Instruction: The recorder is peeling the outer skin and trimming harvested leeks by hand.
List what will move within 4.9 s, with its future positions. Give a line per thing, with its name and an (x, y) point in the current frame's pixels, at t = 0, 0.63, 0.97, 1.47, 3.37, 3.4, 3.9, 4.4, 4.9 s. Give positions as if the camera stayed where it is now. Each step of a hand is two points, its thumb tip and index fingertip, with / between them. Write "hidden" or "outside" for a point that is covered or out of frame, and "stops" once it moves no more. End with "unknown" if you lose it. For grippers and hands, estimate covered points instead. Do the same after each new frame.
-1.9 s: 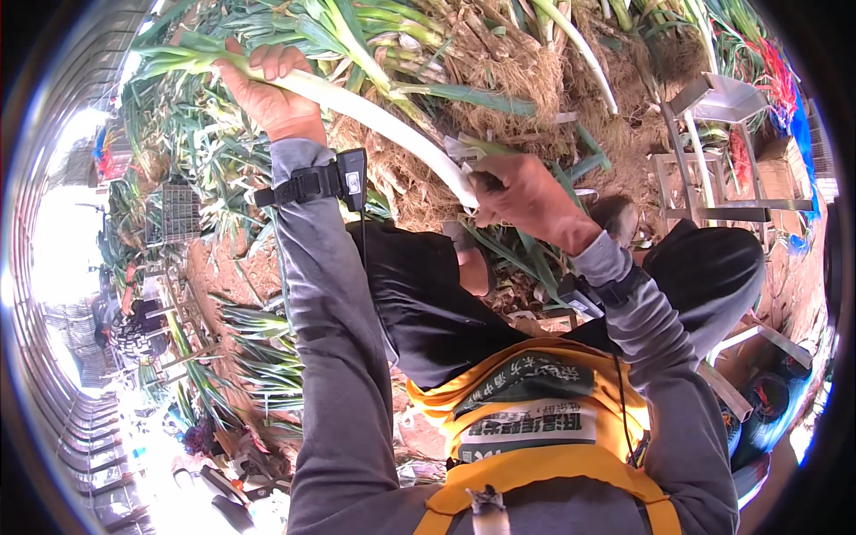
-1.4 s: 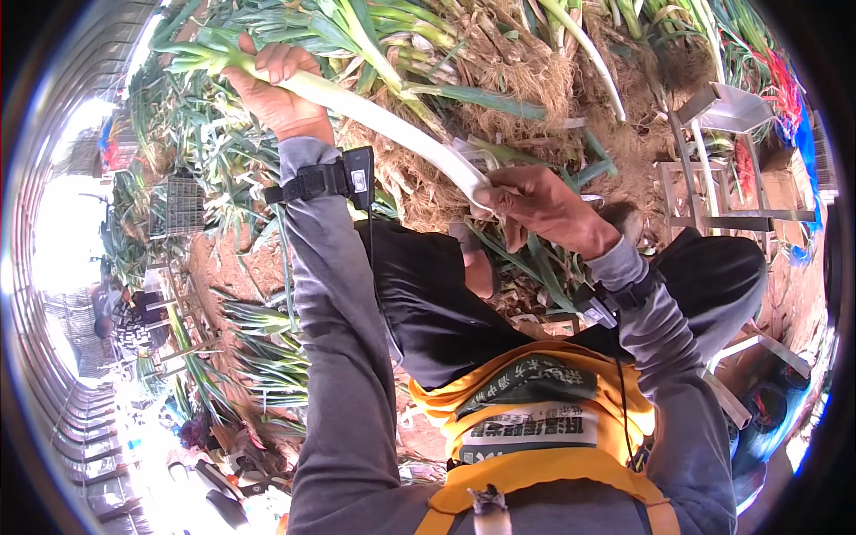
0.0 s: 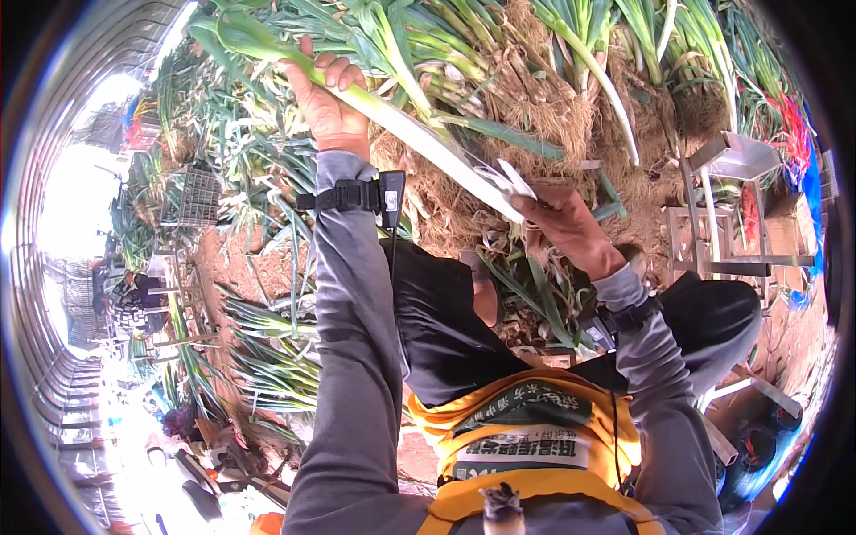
long leek with curved white stalk: (399, 123) (418, 127) (411, 119) (418, 114) (423, 98) (423, 98) (470, 103) (418, 92) (453, 104)
left hand: (280, 67)/(309, 37) (292, 62)/(315, 53) (293, 57)/(317, 38) (296, 52)/(326, 24) (334, 38)/(376, 15) (335, 38)/(373, 16) (409, 28)/(429, 23) (336, 49)/(334, 53) (380, 36)/(388, 33)
right hand: (516, 202)/(508, 198) (528, 186)/(529, 196) (542, 230)/(539, 224) (499, 181)/(489, 176) (475, 100)/(475, 97) (489, 101)/(486, 95) (449, 123)/(477, 72) (559, 250)/(566, 246) (478, 110)/(479, 94)

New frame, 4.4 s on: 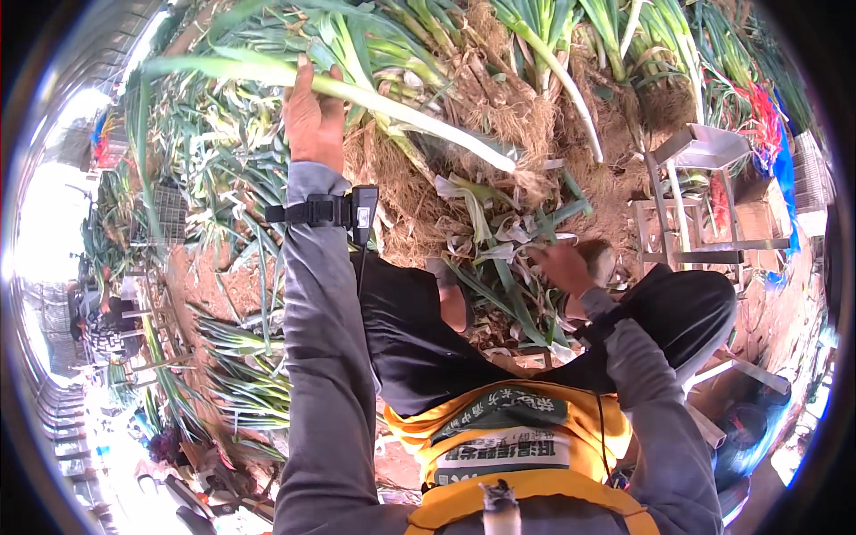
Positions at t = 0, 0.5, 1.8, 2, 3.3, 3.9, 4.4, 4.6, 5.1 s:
long leek with curved white stalk: (381, 104) (415, 117) (395, 112) (395, 117) (380, 126) (387, 114) (520, 78) (552, 81) (644, 87)
left hand: (300, 63)/(298, 67) (343, 50)/(351, 46) (289, 60)/(292, 70) (278, 67)/(288, 73) (265, 83)/(289, 68) (271, 92)/(292, 74) (384, 67)/(405, 63) (383, 63)/(401, 62) (489, 65)/(509, 60)
right hand: (527, 256)/(534, 252) (440, 122)/(442, 107) (509, 189)/(514, 178) (505, 195)/(507, 180) (510, 225)/(500, 205) (538, 210)/(527, 194) (585, 73)/(554, 57) (641, 76)/(589, 55) (537, 54)/(522, 56)

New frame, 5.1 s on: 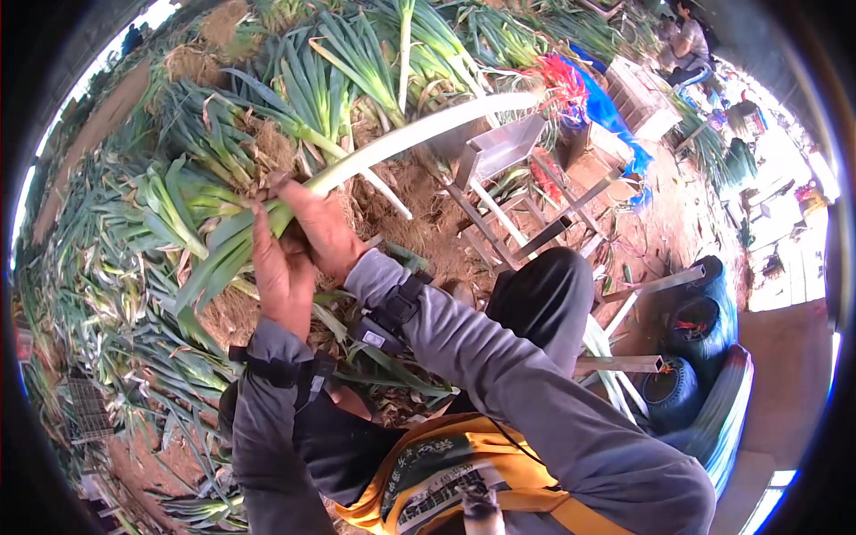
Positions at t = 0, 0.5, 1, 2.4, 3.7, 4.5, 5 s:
long leek with curved white stalk: (381, 148) (682, 92) (559, 225) (524, 231) (515, 223) stops
leek with straight stalk and bushy roots: hidden hidden hidden hidden (258, 184) (292, 257) (281, 266)
left hand: (252, 205)/(270, 188) (372, 208)/(381, 212) (419, 226)/(415, 228) (494, 220)/(489, 201) (190, 262)/(201, 252) (241, 210)/(254, 203) (241, 215)/(235, 206)
right hand: (282, 177)/(277, 181) (682, 32)/(681, 48) (581, 261)/(589, 261) (564, 249)/(562, 241) (294, 225)/(302, 215) (399, 367)/(378, 348) (267, 262)/(274, 218)

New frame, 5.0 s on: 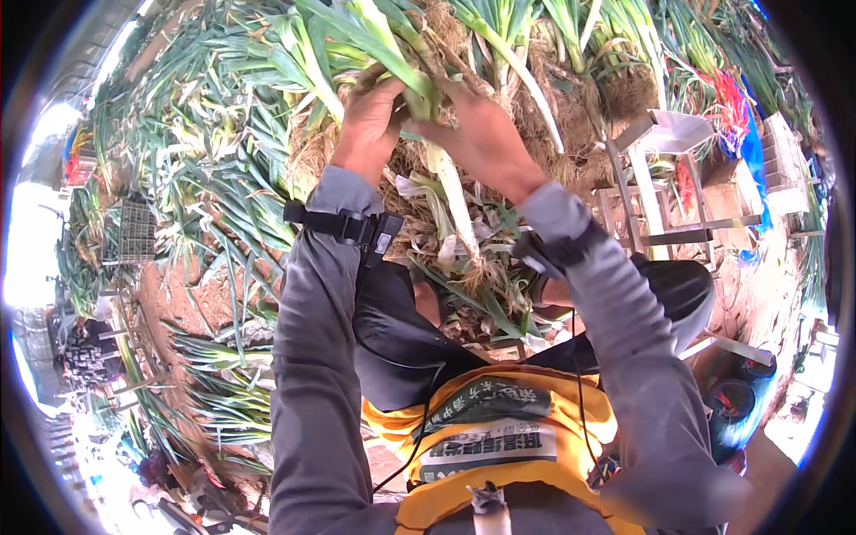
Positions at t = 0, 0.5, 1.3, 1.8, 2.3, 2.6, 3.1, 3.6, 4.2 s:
leek with straight stalk and bushy roots: (435, 138) (387, 129) (330, 134) (331, 137) (341, 150) (324, 146) (319, 153) (341, 145) (335, 138)
long blue-green leek leaf: hidden (493, 125) (482, 135) (488, 139) (499, 163) (515, 190) stops
left hand: (408, 71)/(401, 61) (307, 63)/(314, 60) (245, 79)/(263, 75) (242, 83)/(251, 79) (251, 88)/(258, 84) (229, 92)/(249, 80) (221, 116)/(241, 99) (248, 91)/(274, 80) (231, 104)/(249, 92)
right hand: (427, 127)/(448, 88) (507, 217)/(498, 219) (422, 210)/(429, 187) (421, 213)/(429, 197) (462, 256)/(466, 250) (500, 274)/(502, 265) (433, 221)/(444, 218) (475, 241)/(481, 238) (435, 207)/(438, 187)

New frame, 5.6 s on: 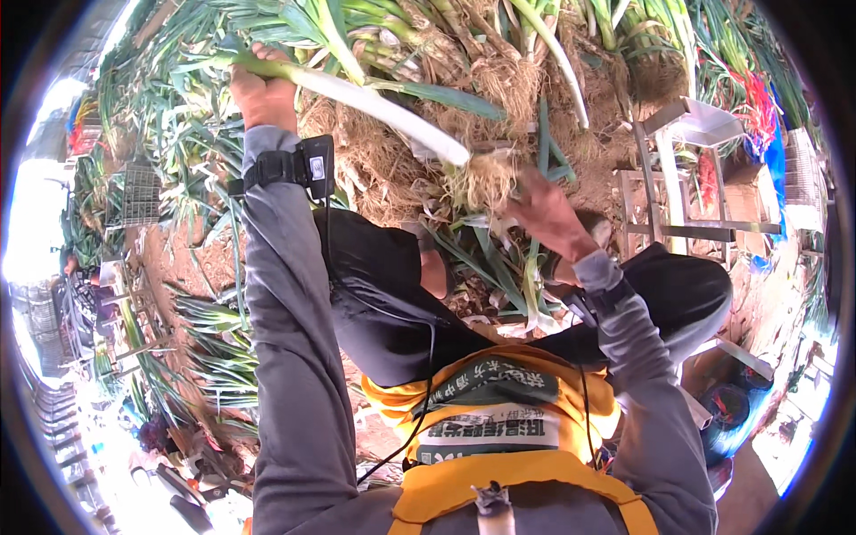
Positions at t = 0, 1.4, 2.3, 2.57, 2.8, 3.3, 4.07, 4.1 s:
leek with straight stalk and bushy roots: (350, 94) (414, 84) (401, 83) (357, 92) (352, 81) (377, 77) (405, 80) (408, 77)
bent green leek leaf with pale sheath: hidden outside outside (537, 141) (517, 155) hidden hidden hidden
left hand: (234, 59)/(256, 44) (319, 7)/outside (316, 1)/(326, 4) (273, 10)/(277, 4) (271, 12)/(271, 4) (274, 12)/(289, 4) outside outside
right hand: (502, 203)/(499, 166) (379, 24)/(384, 11) (466, 46)/(467, 37) (529, 239)/(536, 226) (496, 188)/(496, 179) (427, 108)/(426, 100) (448, 119)/(442, 126) (449, 116)/(443, 122)

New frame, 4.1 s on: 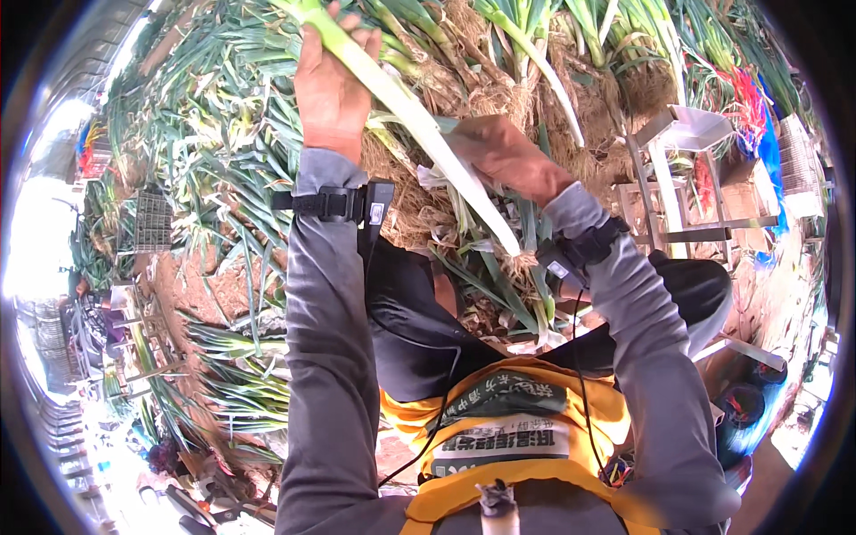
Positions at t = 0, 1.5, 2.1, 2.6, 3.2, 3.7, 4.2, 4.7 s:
leek with straight stalk and bushy roots: (408, 114) (386, 135) (357, 132) (348, 114) (355, 99) (358, 115) (349, 118) (346, 128)
left hand: (301, 30)/(338, 11) (268, 37)/(300, 4) (208, 94)/(231, 68) (233, 79)/(249, 69) (264, 54)/(269, 50) (245, 65)/(261, 49) (234, 84)/(262, 64) (227, 88)/(250, 75)
right hand: (447, 148)/(442, 153) (495, 224)/(502, 227) (528, 217)/(534, 211) (468, 185)/(464, 170) (460, 161)/(457, 154) (459, 178)/(461, 182) (444, 184)/(451, 177) (461, 161)/(461, 181)

